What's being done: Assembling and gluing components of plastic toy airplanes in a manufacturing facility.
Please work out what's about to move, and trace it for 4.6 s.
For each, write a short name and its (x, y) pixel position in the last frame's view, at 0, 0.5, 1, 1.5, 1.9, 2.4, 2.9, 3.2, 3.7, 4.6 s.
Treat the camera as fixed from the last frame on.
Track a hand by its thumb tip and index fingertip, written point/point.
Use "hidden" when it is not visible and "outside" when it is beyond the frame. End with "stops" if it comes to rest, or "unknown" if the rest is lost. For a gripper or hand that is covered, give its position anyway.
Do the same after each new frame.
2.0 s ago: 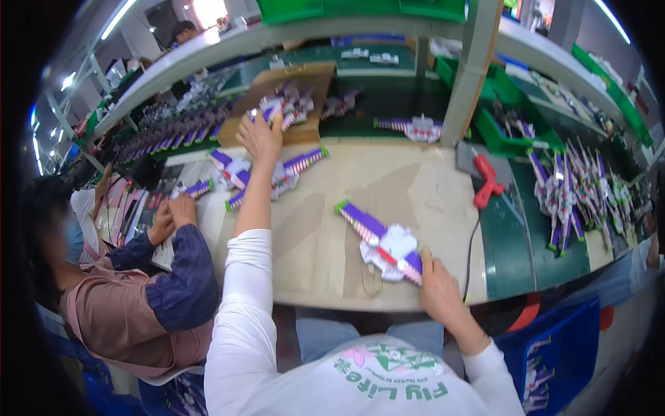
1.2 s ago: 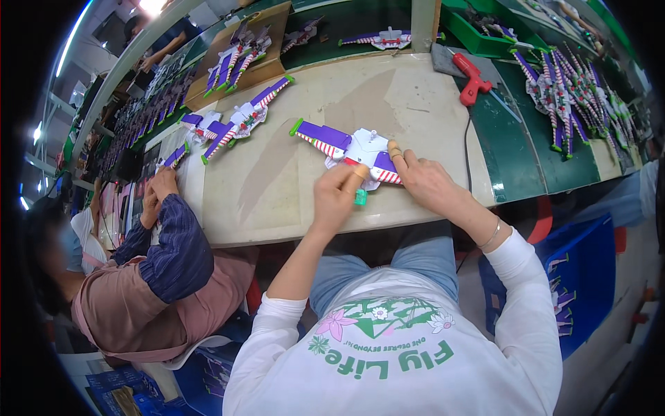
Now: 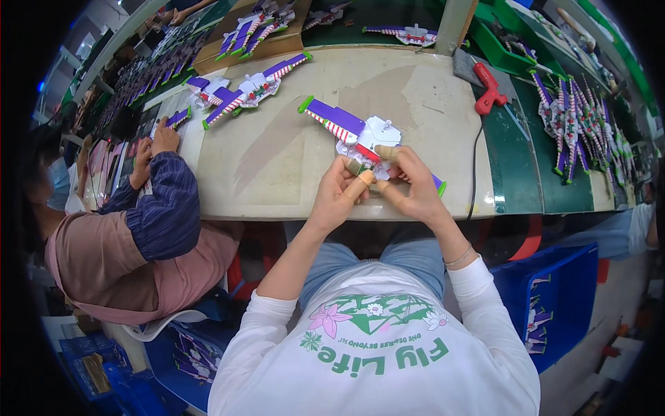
purple and white toy wing assembly: (374, 145) (373, 144) (372, 142) (372, 144) (371, 140) (375, 141) (370, 141) (367, 150) (281, 22) (255, 18)
left hand: (369, 177)/(365, 169) (370, 176)/(359, 165) (366, 170)/(355, 172) (364, 169)/(358, 165) (360, 172)/(358, 165) (364, 147)/(347, 149) (347, 148)/(329, 145) (339, 184)/(314, 147) (279, 48)/(252, 47) (370, 37)/(373, 26)
right hand: (382, 179)/(380, 147) (385, 168)/(387, 169) (379, 156)/(388, 158) (380, 156)/(386, 156) (374, 156)/(376, 152) (375, 160)/(378, 155) (375, 159)/(374, 157) (405, 154)/(407, 139) (412, 176)/(418, 161) (411, 180)/(413, 167)

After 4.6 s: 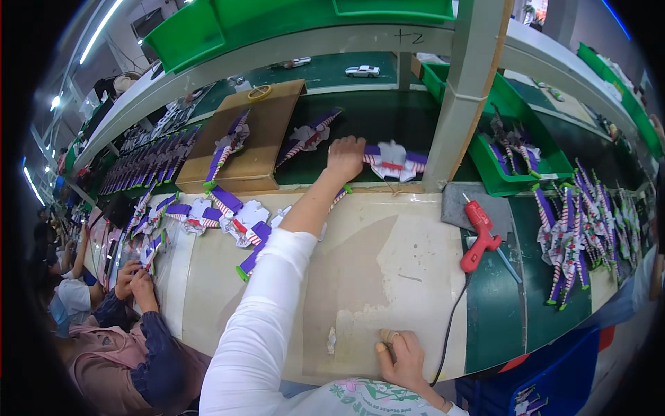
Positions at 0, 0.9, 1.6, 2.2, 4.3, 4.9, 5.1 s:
purple and white toy wing assembly: (393, 161) (331, 148) (363, 304) (340, 327) (326, 353) stops
purple and white toy wing assembly: (309, 136) (307, 134) (373, 257) (380, 259) stops
left hand: (355, 158)/(358, 144) (294, 169)/(293, 138) (321, 278)/(327, 252) (319, 325)/(308, 301) (334, 368)/(328, 368) (344, 366)/(337, 361) (346, 364)/(338, 357)
right hand: (381, 346)/(384, 336) (377, 348)/(380, 337) (415, 328)/(422, 298) (405, 325)/(396, 306) (355, 347)/(369, 318) (348, 367)/(347, 358) (349, 365)/(350, 357)

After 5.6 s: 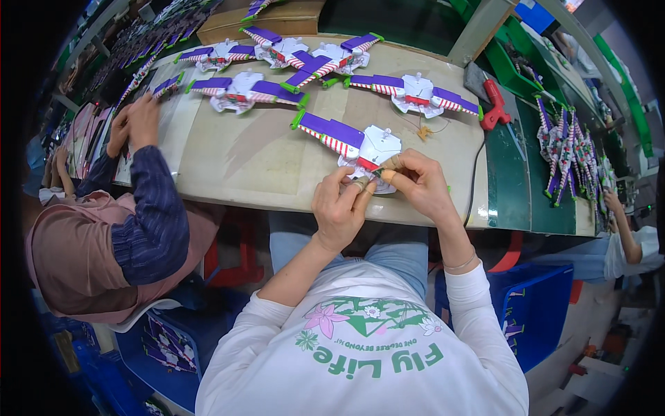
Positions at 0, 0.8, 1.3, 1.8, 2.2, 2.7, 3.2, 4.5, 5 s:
purple and white toy wing assembly: (373, 156) (371, 155) (371, 149) (377, 110) (297, 10) (290, 2) stops
purple and white toy wing assembly: (417, 95) (417, 95) (417, 95) (421, 97) (400, 171) (383, 152) stops
left hand: (369, 187)/(360, 189) (366, 190)/(360, 192) (342, 163)/(331, 134) (342, 136)/(335, 101) (298, 28)/(277, 19) (352, 122)/(338, 109) (374, 152)/(375, 134) (363, 200)/(353, 195) (383, 189)/(379, 180)
right hand: (384, 176)/(384, 172) (376, 171)/(381, 169) (373, 173)/(378, 170) (460, 120)/(453, 94) (451, 197)/(445, 174) (433, 178)/(431, 158) (426, 180)/(424, 165) (393, 182)/(402, 151) (390, 192)/(387, 170)

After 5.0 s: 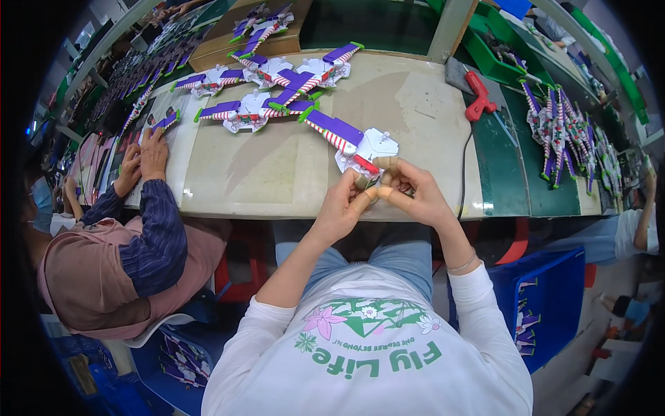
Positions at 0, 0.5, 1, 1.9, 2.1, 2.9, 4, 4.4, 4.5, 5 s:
purple and white toy wing assembly: (369, 157) (368, 157) (368, 156) (368, 155) (372, 154) (370, 154) (378, 166) (379, 167) (380, 166) (372, 166)
left hand: (374, 190)/(369, 182) (367, 185)/(357, 186) (368, 183)/(359, 185) (358, 187)/(354, 191) (352, 175)/(340, 180) (358, 161)/(342, 168) (352, 163)/(332, 163) (383, 180)/(373, 170) (385, 182)/(374, 175) (381, 179)/(376, 177)
right hand: (380, 192)/(375, 171) (381, 175)/(383, 174) (377, 170)/(383, 168) (370, 171)/(372, 168) (371, 178)/(373, 168) (368, 171)/(371, 169) (434, 174)/(439, 163) (421, 179)/(432, 170) (419, 181)/(428, 170) (413, 184)/(420, 173)

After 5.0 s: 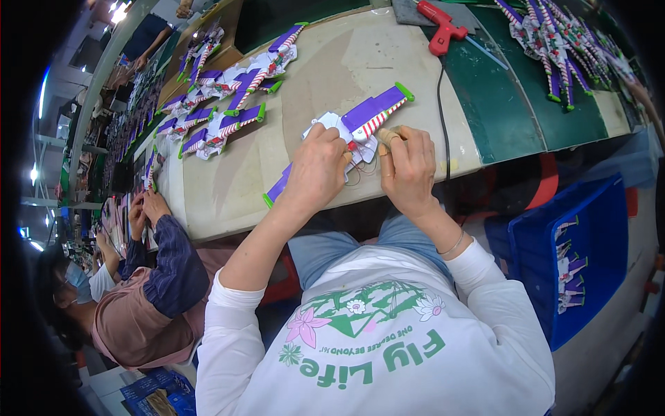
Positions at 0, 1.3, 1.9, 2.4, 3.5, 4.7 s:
purple and white toy wing assembly: (339, 142) (200, 41) (193, 51) stops
purple and white toy wing assembly: (268, 64) (268, 64) (278, 62) (285, 67) (250, 87) (308, 34)
purple and white toy wing assembly: (226, 80) (226, 80) (226, 80) (226, 80) (221, 115) (278, 44)
purple and white toy wing assembly: (213, 135) (213, 135) (213, 135) (225, 132) (225, 153) (280, 53)
left hand: (347, 155)/(342, 155) (209, 53)/(190, 53) (243, 149)/(254, 150) (250, 123)/(265, 115) (261, 144)/(272, 143) (207, 94)/(212, 96)
right hand: (386, 149)/(388, 135) (393, 153)/(393, 142) (325, 28)/(297, 20) (343, 55)/(333, 41) (282, 131)/(299, 133) (308, 95)/(312, 92)

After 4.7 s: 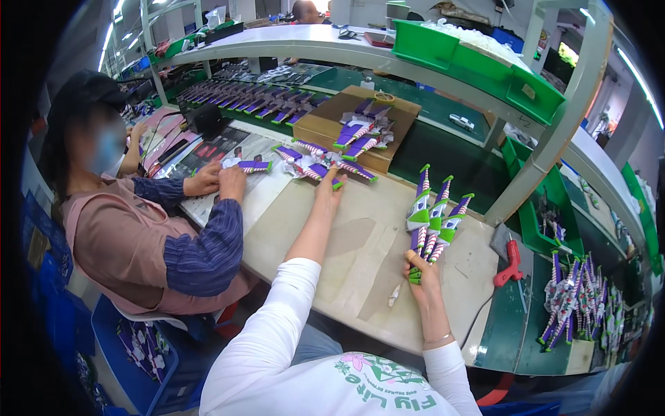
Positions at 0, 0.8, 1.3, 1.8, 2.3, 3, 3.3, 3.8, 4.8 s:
purple and white toy wing assembly: (450, 224) (454, 224) (448, 228) (439, 231) (441, 236) (444, 232) (445, 243) (449, 240) (459, 245)
purple and white toy wing assembly: (435, 218) (439, 218) (428, 223) (427, 226) (432, 230) (437, 227) (434, 236) (434, 235) (457, 237)
purple and white toy wing assembly: (420, 211) (422, 213) (414, 215) (408, 217) (415, 217) (418, 217) (421, 225) (422, 222) (437, 219)
purple and white toy wing assembly: (332, 159) (329, 157) (339, 192) (390, 211) (401, 214) (402, 215) (409, 218) (409, 215) (421, 215)
purple and white toy wing assembly: (306, 167) (310, 174) (308, 197) (369, 205) (384, 210) (382, 213) (392, 214) (393, 213) (402, 213)
left hand: (336, 165)/(335, 167) (360, 155)/(362, 158) (363, 211)/(354, 210) (393, 247)/(384, 254) (397, 254)/(381, 252) (406, 247)/(403, 249) (418, 250)/(395, 260) (338, 201)/(349, 220) (417, 259)/(410, 269)
right hand: (410, 253)/(413, 253) (410, 254)/(412, 252) (405, 258)/(408, 256) (393, 261)/(401, 251) (394, 260)/(397, 249) (395, 265)/(399, 254) (402, 264)/(404, 253) (405, 260)/(403, 256) (432, 265)/(443, 268)

